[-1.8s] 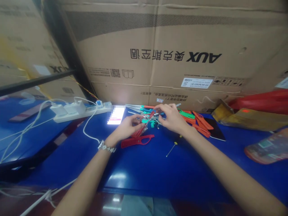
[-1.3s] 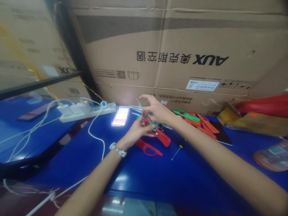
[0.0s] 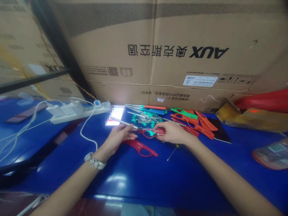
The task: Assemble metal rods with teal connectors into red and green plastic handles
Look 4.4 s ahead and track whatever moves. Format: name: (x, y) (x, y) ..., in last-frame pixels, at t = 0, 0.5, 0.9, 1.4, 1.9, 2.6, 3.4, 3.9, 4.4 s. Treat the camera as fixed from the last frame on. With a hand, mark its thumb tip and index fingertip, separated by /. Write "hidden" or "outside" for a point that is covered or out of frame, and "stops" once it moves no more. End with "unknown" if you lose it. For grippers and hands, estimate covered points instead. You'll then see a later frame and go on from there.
red handle half with metal rod and teal connector: (148, 131) (148, 132) (148, 135) (147, 132) (147, 132) (152, 135) (154, 135) (153, 136) (148, 134)
left hand: (135, 124)/(134, 127) (143, 137)/(143, 131) (144, 136)/(145, 134) (144, 136)/(144, 137) (142, 135)/(145, 132) (147, 134)/(152, 133) (147, 138)/(154, 134) (146, 138)/(152, 135) (139, 133)/(146, 131)
right hand: (159, 137)/(155, 132) (159, 138)/(157, 133) (152, 137)/(153, 131) (154, 132)/(154, 130) (156, 132)/(154, 132) (158, 132)/(155, 132) (161, 134)/(158, 133) (162, 136)/(158, 135) (158, 138)/(154, 132)

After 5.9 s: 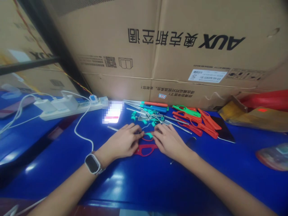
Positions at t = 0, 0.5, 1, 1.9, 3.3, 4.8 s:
red handle half with metal rod and teal connector: (148, 136) (147, 135) (147, 135) (147, 134) (147, 132) (153, 134)
left hand: (139, 140)/(145, 136) (141, 137)/(144, 135) (141, 136)/(144, 135) (141, 136)/(143, 138) (135, 132)/(139, 132) (152, 139)/(151, 133)
right hand: (154, 136)/(153, 136) (152, 137)/(153, 136) (151, 137)/(153, 137) (152, 136)/(153, 137) (154, 129)/(155, 132) (159, 132)/(159, 135)

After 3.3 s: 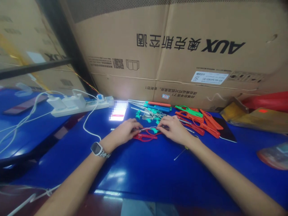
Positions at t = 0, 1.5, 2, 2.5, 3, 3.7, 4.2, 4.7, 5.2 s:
red handle half with metal rod and teal connector: (151, 130) (157, 132) (157, 132) (158, 132) (159, 132) stops
left hand: (140, 130)/(144, 129) (156, 136)/(155, 131) (155, 135)/(155, 131) (155, 135)/(154, 131) (155, 135)/(158, 132) stops
right hand: (158, 127)/(159, 130) (163, 130)/(163, 133) (161, 134)/(157, 132) (165, 133)/(161, 133) (167, 135)/(162, 134) (169, 133)/(168, 134) (168, 132)/(168, 135) (166, 131)/(166, 134) (165, 130)/(165, 132)

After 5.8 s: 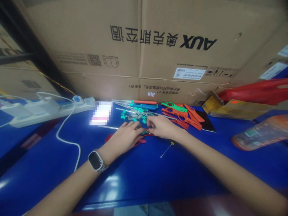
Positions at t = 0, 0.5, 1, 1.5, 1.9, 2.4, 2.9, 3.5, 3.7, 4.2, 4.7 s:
red handle half with metal rod and teal connector: (145, 133) (147, 132) (147, 133) (145, 133) (138, 132) (135, 129) (134, 130) stops
left hand: (143, 136)/(145, 132) (142, 136)/(145, 132) (142, 136)/(146, 132) (141, 136)/(144, 123) (127, 130)/(131, 127) (126, 130)/(130, 128) (125, 133)/(126, 131) (126, 131)/(125, 131) (126, 131)/(126, 131) (127, 130)/(128, 130) (129, 131)/(130, 132)
right hand: (149, 129)/(148, 128) (155, 134)/(152, 132) (155, 134)/(151, 131) (156, 137)/(151, 129) (150, 134)/(148, 127) (133, 132)/(132, 128) (135, 132)/(131, 129) (134, 131)/(130, 129) (134, 130)/(131, 130) stops

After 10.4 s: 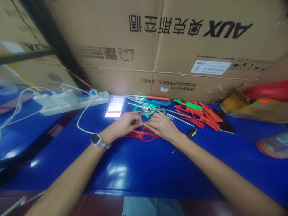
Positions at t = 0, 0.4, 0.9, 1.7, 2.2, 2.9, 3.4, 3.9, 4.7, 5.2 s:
red handle half with metal rod and teal connector: (148, 126) (147, 127) (147, 126) (148, 126) (148, 126) (148, 124) (149, 123) (149, 122) (155, 124) (155, 124)
empty red plastic handle half: (140, 135) (140, 135) (140, 135) (140, 135) (140, 135) (140, 135) (140, 135) (141, 135) (161, 121) (166, 103)
left hand: (143, 124)/(143, 126) (142, 125)/(143, 127) (142, 124)/(143, 125) (144, 124)/(145, 126) (144, 126)/(145, 127) (145, 124)/(146, 126) (144, 124)/(145, 127) (143, 124)/(146, 121) (159, 122)/(157, 122) (158, 113)/(156, 112)
right hand: (145, 126)/(145, 128) (145, 127)/(145, 127) (147, 126)/(144, 125) (146, 125)/(146, 126) (147, 127)/(146, 126) (151, 124)/(145, 123) (153, 123)/(145, 121) (152, 142)/(150, 140) (155, 111)/(150, 99) (165, 115)/(162, 105)

